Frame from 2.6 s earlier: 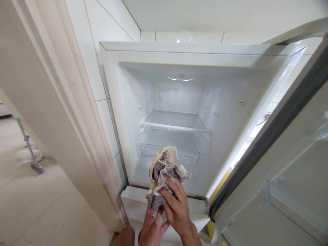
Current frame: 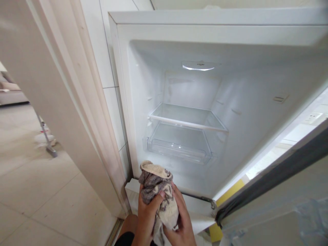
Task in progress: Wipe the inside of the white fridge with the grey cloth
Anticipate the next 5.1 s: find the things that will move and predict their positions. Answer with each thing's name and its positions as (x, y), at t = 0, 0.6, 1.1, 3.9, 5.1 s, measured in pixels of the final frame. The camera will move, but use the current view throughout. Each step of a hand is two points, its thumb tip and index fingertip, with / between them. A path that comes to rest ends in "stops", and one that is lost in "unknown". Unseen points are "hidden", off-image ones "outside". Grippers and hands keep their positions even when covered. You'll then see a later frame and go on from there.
grey and cream patterned cloth: (159, 195) (166, 127) (176, 137) (170, 138) (169, 137)
left hand: (163, 190)/(152, 178) (163, 133)/(162, 122) (176, 137)/(176, 133) (169, 139)/(168, 135) (167, 136)/(166, 132)
right hand: (165, 217)/(171, 192) (191, 202)/(192, 189) (185, 190)/(184, 185) unknown

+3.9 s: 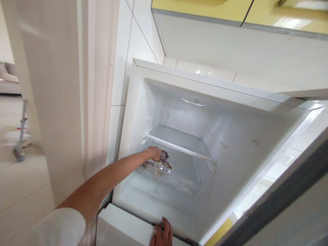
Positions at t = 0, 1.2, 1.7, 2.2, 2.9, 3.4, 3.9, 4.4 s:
grey and cream patterned cloth: (162, 160) (161, 158) (161, 153) (162, 146) (165, 146) (165, 148) (164, 150) (163, 153)
left hand: (161, 161)/(160, 156) (159, 157)/(159, 153) (164, 150)/(164, 146) (166, 147)/(165, 142) (167, 146)/(166, 141) unknown

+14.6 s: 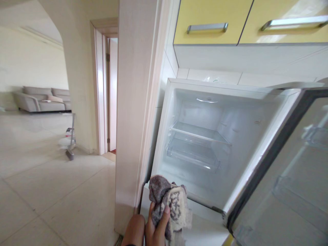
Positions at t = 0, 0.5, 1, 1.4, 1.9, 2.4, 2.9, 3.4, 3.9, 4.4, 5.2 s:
grey and cream patterned cloth: hidden (177, 196) (171, 161) (177, 156) (188, 170) (189, 178) (187, 178) (181, 180) (176, 179) (173, 171) (189, 132)

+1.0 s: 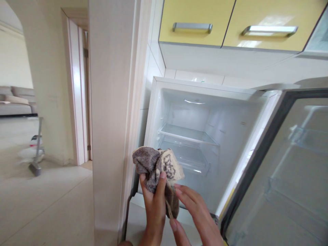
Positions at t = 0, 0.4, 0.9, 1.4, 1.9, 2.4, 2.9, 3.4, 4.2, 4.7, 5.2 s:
grey and cream patterned cloth: (159, 174) (166, 168) (179, 184) (181, 191) (179, 191) (171, 194) (166, 195) (161, 187) (179, 137) (200, 123) (199, 118)
left hand: (161, 171)/(150, 166) (145, 188)/(156, 161) (150, 210)/(169, 170) (172, 200)/(159, 172) (172, 195)/(170, 168) (167, 197)/(171, 178) (169, 195)/(159, 172) (154, 185)/(154, 166) (149, 156)/(143, 149) (159, 133)/(146, 121) (155, 127)/(142, 120)
right hand: (177, 218)/(176, 192) (164, 193)/(183, 160) (179, 171)/(186, 159) (183, 169)/(177, 168) (178, 184)/(171, 182) (173, 213)/(172, 180) (166, 217)/(175, 169) (152, 204)/(174, 160) (177, 134)/(193, 130) (202, 118)/(211, 121) (198, 116)/(207, 118)

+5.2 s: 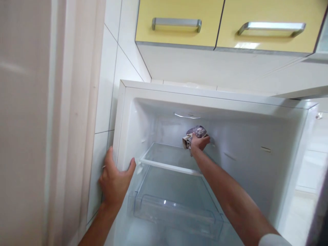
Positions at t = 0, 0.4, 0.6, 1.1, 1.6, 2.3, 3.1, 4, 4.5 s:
grey and cream patterned cloth: (195, 135) (196, 127) (173, 122) (158, 124) (157, 141) (152, 151) (150, 121) (184, 124) (217, 127)
left hand: (132, 158)/(109, 148) (130, 159)/(109, 152) (129, 160)/(108, 154) (129, 160)/(108, 155) (129, 159)/(110, 153) (132, 160)/(113, 154) (130, 163)/(113, 156) stops
right hand: (194, 133)/(205, 135) (192, 124)/(203, 126) (169, 123)/(178, 120) (159, 126)/(161, 119) (157, 144)/(158, 137) (150, 158)/(151, 148) (146, 121)/(156, 112) (187, 113)/(187, 115) (226, 120)/(229, 118)

